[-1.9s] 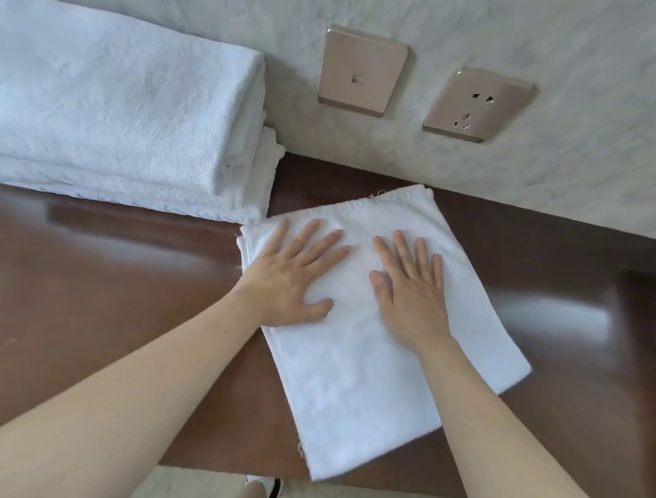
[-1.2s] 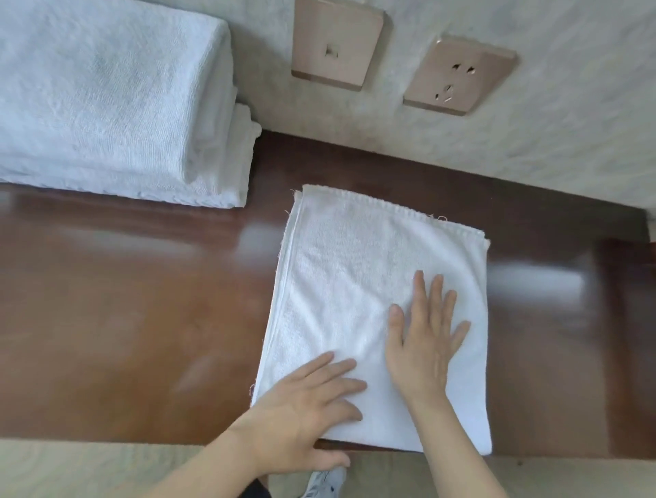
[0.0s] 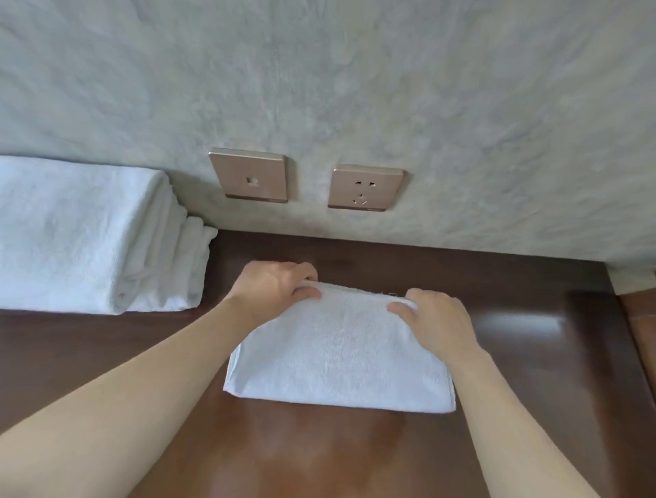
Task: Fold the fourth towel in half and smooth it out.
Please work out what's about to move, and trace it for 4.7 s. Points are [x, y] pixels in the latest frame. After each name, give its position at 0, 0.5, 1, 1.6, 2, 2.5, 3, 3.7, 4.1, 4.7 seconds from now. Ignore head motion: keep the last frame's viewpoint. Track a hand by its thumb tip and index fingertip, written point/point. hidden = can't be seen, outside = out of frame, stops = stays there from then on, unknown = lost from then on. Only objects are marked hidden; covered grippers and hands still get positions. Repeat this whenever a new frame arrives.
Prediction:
white towel: [341, 351] [345, 349] [282, 421] outside outside [19, 236] stops
left hand: [318, 287]/[309, 274] [274, 321]/[242, 314] [198, 396]/[161, 411] outside outside outside outside outside outside outside
right hand: [391, 301]/[417, 317] [418, 339]/[445, 359] [379, 365]/[392, 386] outside/[29, 177] [85, 163]/[92, 181] [14, 213]/[69, 181] [36, 225]/[82, 178] [45, 231]/[93, 181] [47, 231]/[95, 181] outside

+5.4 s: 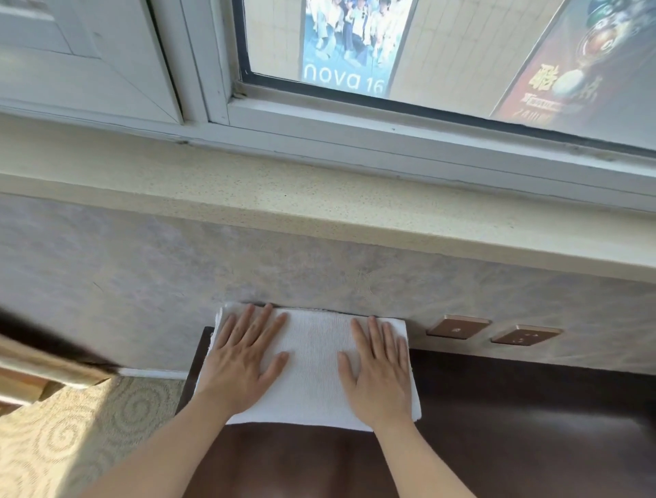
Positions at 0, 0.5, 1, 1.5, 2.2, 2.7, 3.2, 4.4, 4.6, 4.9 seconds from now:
left hand: [283, 351]/[278, 312] [329, 356]/[320, 332] outside unknown
right hand: [344, 352]/[359, 319] [399, 366]/[416, 329] outside outside outside outside outside outside outside outside

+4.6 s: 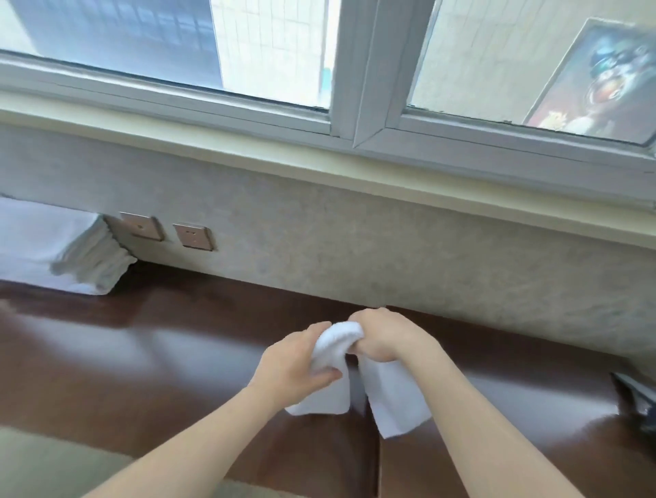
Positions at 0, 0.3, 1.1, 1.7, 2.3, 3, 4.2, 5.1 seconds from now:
white towel: [359, 368] [216, 405] outside outside outside [12, 222] [1, 225] [1, 225]
left hand: [339, 369]/[333, 323] [189, 393]/[177, 357] outside outside outside outside outside/[22, 198] outside
right hand: [351, 346]/[356, 346] [196, 375]/[205, 375] outside outside [17, 212]/[11, 197] [54, 254]/[48, 229] [16, 216]/[38, 205] [27, 209]/[70, 206]

